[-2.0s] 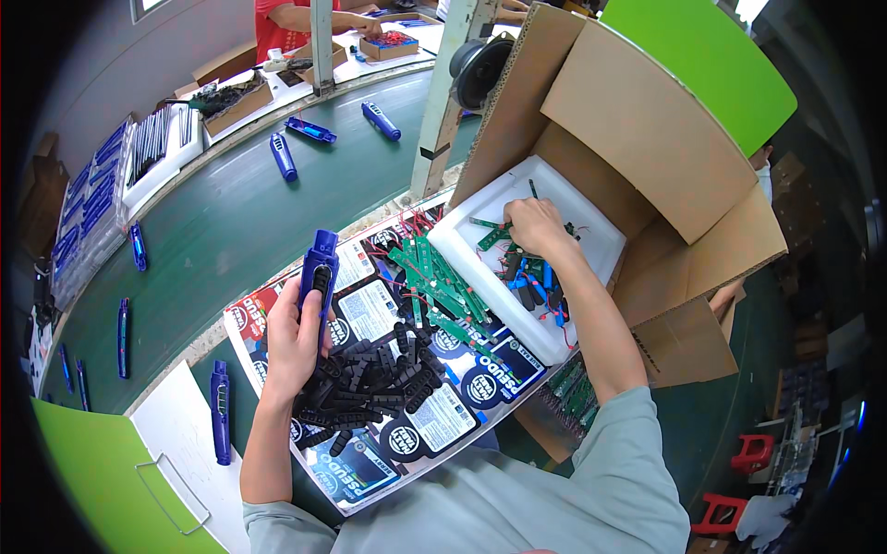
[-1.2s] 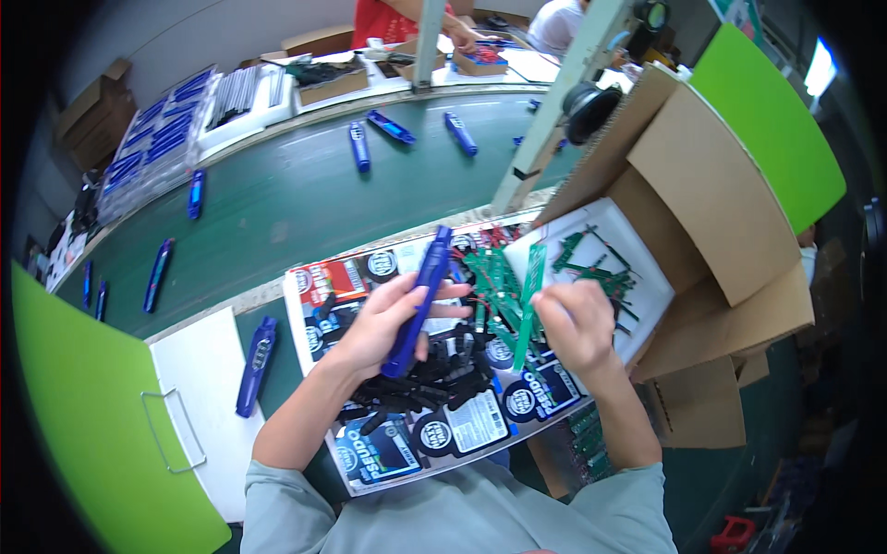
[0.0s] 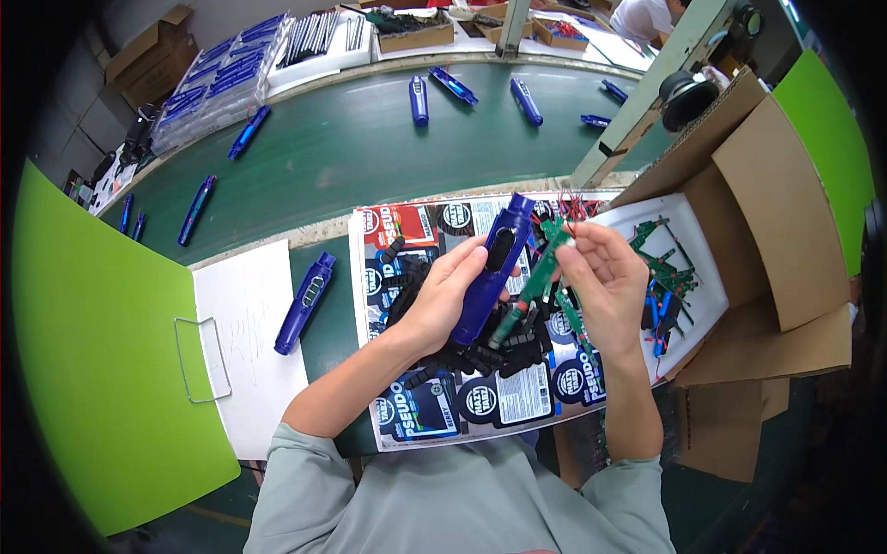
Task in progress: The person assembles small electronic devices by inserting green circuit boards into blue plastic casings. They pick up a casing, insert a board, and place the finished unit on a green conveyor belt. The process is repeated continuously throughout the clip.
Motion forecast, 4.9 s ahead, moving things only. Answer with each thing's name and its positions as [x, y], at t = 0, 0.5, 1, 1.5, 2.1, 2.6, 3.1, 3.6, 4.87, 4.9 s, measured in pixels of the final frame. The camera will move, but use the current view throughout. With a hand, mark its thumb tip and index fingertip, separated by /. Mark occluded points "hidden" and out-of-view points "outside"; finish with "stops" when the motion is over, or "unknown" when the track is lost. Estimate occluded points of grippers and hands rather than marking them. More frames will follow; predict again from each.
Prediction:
blue plastic casing: [492, 270] [494, 264] [498, 266] [511, 270] [510, 258] [456, 215] [294, 157] [247, 184] stops
blue plastic casing: [419, 100] [419, 100] [419, 100] [419, 100] [419, 100] [419, 100] [419, 100] [365, 86] [500, 224] [501, 224]
green circuit board: [532, 284] [495, 277] [496, 279] [506, 276] [509, 251] [456, 207] [294, 151] [249, 179] stops
black button insert: hidden hidden hidden hidden hidden hidden hidden [475, 281] [507, 218] [507, 218]
left hand: [483, 245]/[505, 236] [482, 243]/[505, 229] [488, 243]/[511, 230] [502, 244]/[526, 235] [514, 270]/[522, 238] [452, 228]/[461, 207] [270, 181]/[265, 166] [353, 109]/[339, 93] [502, 230]/[509, 205] [505, 234]/[511, 206]
right hand: [562, 252]/[564, 227] [517, 252]/[527, 228] [522, 253]/[526, 233] [529, 249]/[539, 227] [525, 238]/[552, 207] [500, 233]/[513, 208] [553, 248]/[553, 235] [479, 286]/[479, 277] [518, 207]/[527, 203] [519, 208]/[528, 204]

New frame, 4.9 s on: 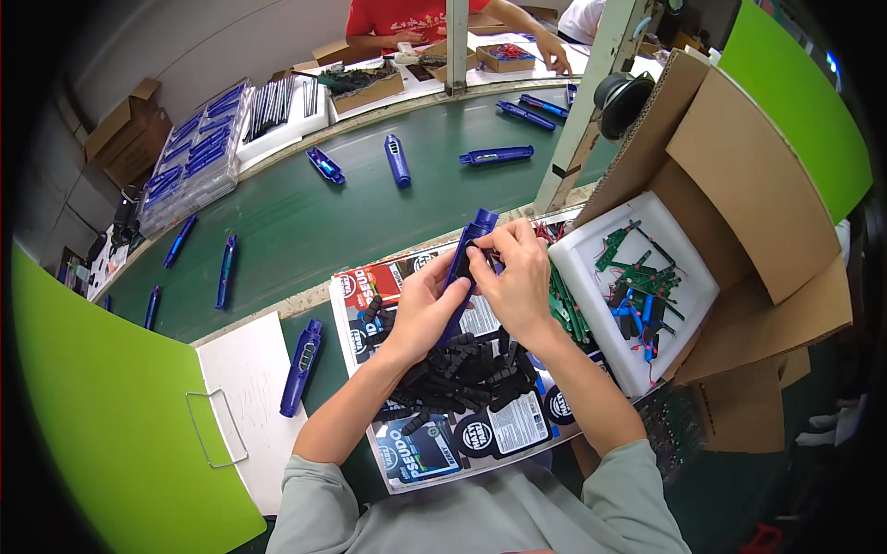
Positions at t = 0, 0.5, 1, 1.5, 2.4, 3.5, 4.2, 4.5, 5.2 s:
blue plastic casing: [463, 270] [490, 266] [459, 281] [452, 279] [461, 295] [263, 244] [240, 266] stops
blue plastic casing: [396, 161] [396, 161] [396, 161] [396, 161] [396, 161] [396, 161] [315, 170] [328, 191] [475, 264]
green circuit board: hidden [618, 245] [607, 250] [610, 239] [455, 308] [264, 242] [241, 262] stops
black button insert: [467, 263] [468, 268] [445, 274] [457, 273] [468, 276] hidden hidden hidden hidden
black button insert: hidden hidden hidden hidden hidden hidden [393, 319] [422, 297] [474, 265]
left hand: [468, 278]/[471, 249] [462, 287]/[466, 263] [440, 289]/[445, 274] [452, 290]/[454, 270] [450, 285]/[465, 261] [261, 259]/[255, 248] [336, 187]/[321, 178] [339, 203]/[339, 196] [472, 282]/[473, 259]
right hand: [476, 252]/[484, 246] [507, 257]/[514, 238] [626, 243]/[619, 237] [625, 233]/[636, 204] [485, 288]/[486, 258] [471, 300]/[473, 282] [402, 326]/[402, 313] [433, 306]/[423, 284] [485, 261]/[491, 246]

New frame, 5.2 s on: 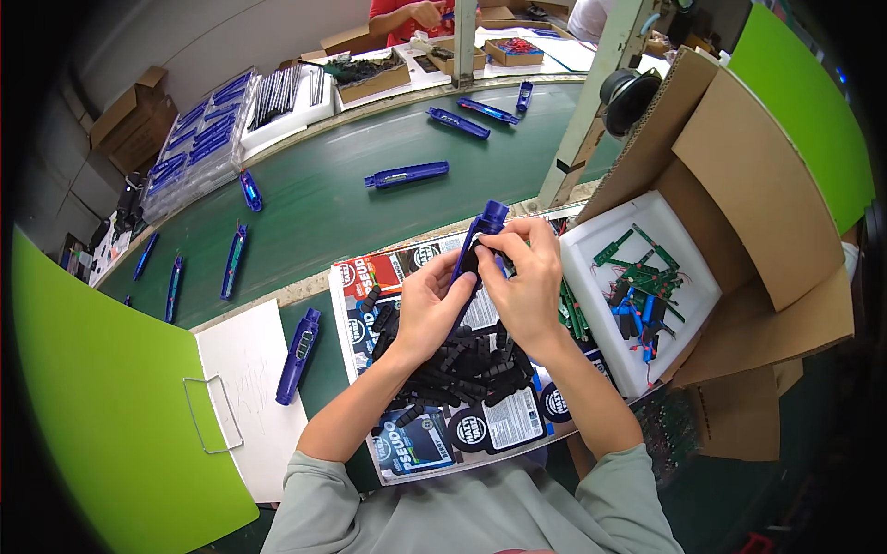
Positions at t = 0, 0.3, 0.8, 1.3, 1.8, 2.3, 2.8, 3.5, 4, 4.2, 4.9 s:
blue plastic casing: [473, 256] [499, 260] [476, 268] [448, 271] [437, 278] [432, 281] [444, 285] [465, 286] [420, 268] [303, 232] [225, 265]
blue plastic casing: [406, 175] [406, 175] [406, 175] [406, 175] [406, 175] [406, 175] [406, 175] [406, 175] [406, 175] [406, 175] [302, 209]
green circuit board: hidden [616, 247] [606, 256] [620, 226] [447, 298] [437, 292] [439, 295] [468, 276] [425, 263] [306, 223] [226, 260]
black button insert: [473, 258] [483, 258] [452, 263] [461, 267] [464, 258] [461, 256] hidden hidden hidden hidden hidden
left hand: [471, 275]/[472, 251] [464, 279]/[465, 263] [450, 278]/[452, 258] [456, 285]/[461, 267] [443, 265]/[461, 247] [442, 265]/[460, 247] [451, 269]/[469, 248] [476, 290]/[482, 261] [439, 278]/[437, 249] [311, 232]/[305, 215] [295, 224]/[283, 217]
right hand: [484, 253]/[490, 238] [494, 256]/[531, 217] [612, 252]/[606, 244] [628, 235]/[623, 217] [490, 271]/[495, 246] [481, 269]/[480, 246] [481, 272]/[480, 249] [488, 275]/[501, 241] [466, 279]/[488, 230] [476, 302]/[477, 281] [433, 299]/[439, 295]

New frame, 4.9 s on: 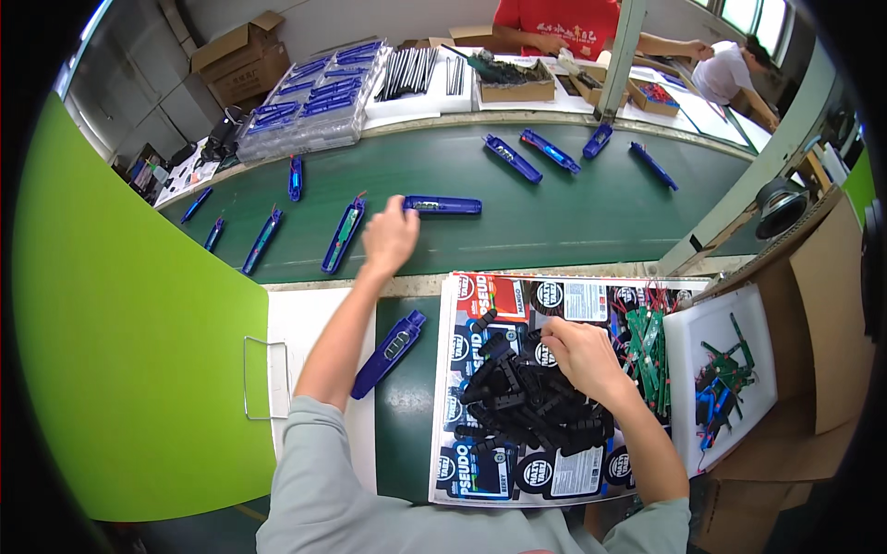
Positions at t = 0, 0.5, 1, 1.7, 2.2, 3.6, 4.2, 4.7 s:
blue plastic casing: [438, 205] [493, 195] [627, 327] [680, 351] [662, 341] [600, 366] [592, 354] [596, 353]
green circuit board: hidden hidden hidden [759, 355] [735, 331] [657, 345] [597, 381] [597, 377]
black button insert: [535, 337] [605, 324] [622, 321] [617, 326] [574, 308] [584, 347] [585, 327] [589, 323]
left hand: [413, 213]/[400, 201] [461, 192]/[463, 175] [586, 324]/[591, 296] [594, 332]/[604, 319] [562, 320]/[570, 297] [576, 358]/[583, 344] [564, 333]/[580, 311] [569, 331]/[585, 309]
right hand: [547, 338]/[552, 335] [602, 334]/[610, 309] [635, 319]/[640, 312] [615, 328]/[631, 313] [746, 348]/[750, 346] [659, 330]/[665, 311] [601, 354]/[609, 326] [603, 351]/[609, 324]

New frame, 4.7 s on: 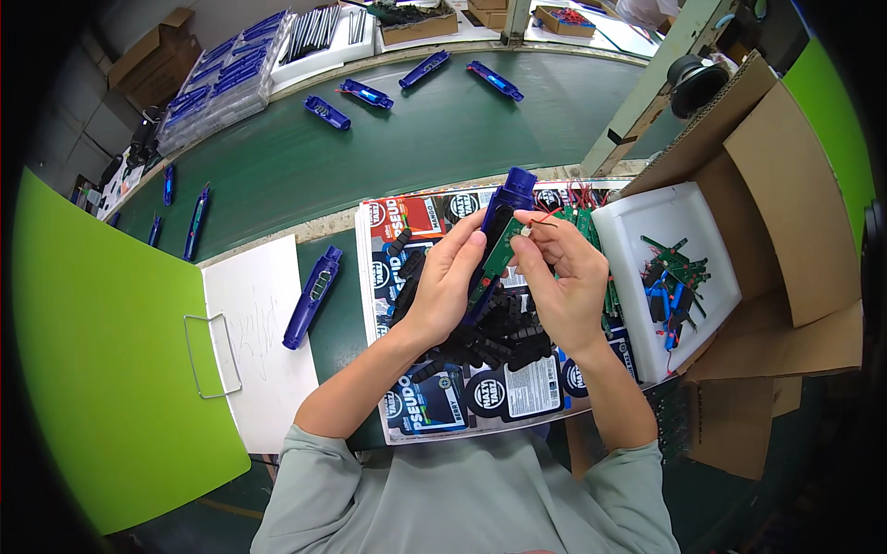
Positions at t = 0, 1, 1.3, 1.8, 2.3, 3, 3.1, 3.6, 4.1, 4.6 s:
blue plastic casing: [498, 238] [511, 222] [373, 151] [253, 165] [225, 192] stops
blue plastic casing: [327, 112] [327, 112] [327, 112] [327, 112] [245, 94] [405, 153] [453, 172] [508, 191] [526, 206] [494, 218]
green circuit board: [498, 259] [510, 223] [374, 149] [254, 165] [226, 187] stops
green circuit board: hidden hidden hidden hidden hidden hidden hidden hidden [672, 243] [652, 245]
black button insert: hidden hidden hidden hidden [449, 223] [465, 180] [468, 173] [511, 191] [521, 208] [493, 213]
left hand: [479, 232]/[495, 209] [501, 250]/[507, 216] [378, 175]/[382, 154] [259, 185]/[251, 176] [292, 126]/[280, 130] [404, 165]/[407, 142] [438, 191]/[443, 160] [497, 211]/[497, 197] [507, 220]/[517, 217] [486, 223]/[500, 215]
right hand: [517, 244]/[517, 214] [508, 231]/[544, 185] [500, 247]/[508, 222] [409, 255]/[401, 247] [455, 224]/[447, 213] [480, 169]/[484, 161] [487, 164]/[492, 152] [526, 189]/[560, 164] [529, 211]/[562, 185] [657, 266]/[652, 253]

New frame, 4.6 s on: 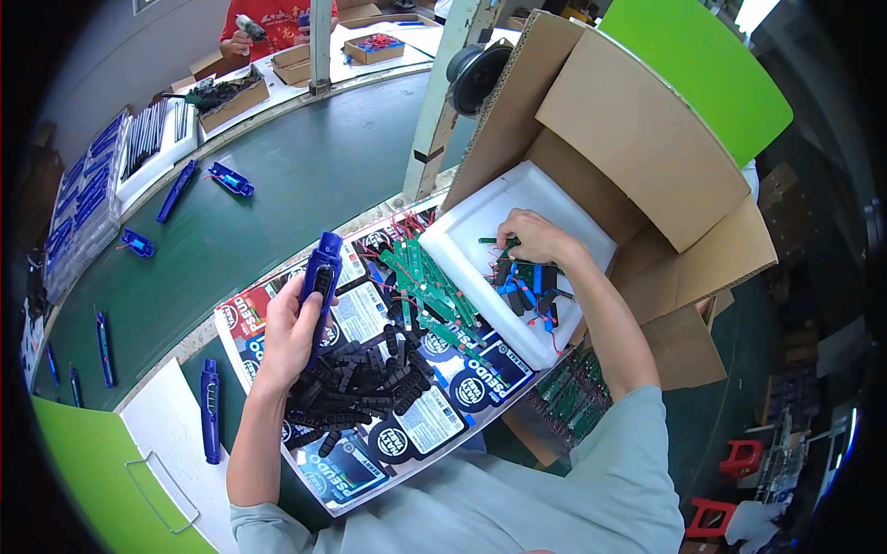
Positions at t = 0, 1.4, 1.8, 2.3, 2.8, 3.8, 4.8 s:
blue plastic casing: [320, 288] [291, 320] [281, 316] [284, 319] [283, 326] [282, 292] [130, 305]
blue plastic casing: [176, 190] [176, 190] [176, 190] [176, 190] [176, 190] [176, 190] [132, 227]
green circuit board: [499, 241] [324, 300] [278, 340] [279, 343] [283, 343] [286, 289] [130, 300]
black button insert: [322, 281] [308, 289] [302, 285] [306, 282] hidden hidden hidden
left hand: [318, 293]/[329, 280] [291, 301]/[309, 275] [284, 297]/[301, 266] [288, 296]/[311, 268] [294, 297]/[317, 270] [313, 304]/[314, 278] [126, 249]/[124, 250]
right hand: [513, 257]/[504, 247] [362, 274]/[368, 262] [327, 290]/[319, 260] [319, 300]/[307, 272] [322, 301]/[307, 278] [312, 285]/[316, 249] [360, 289]/[361, 273]

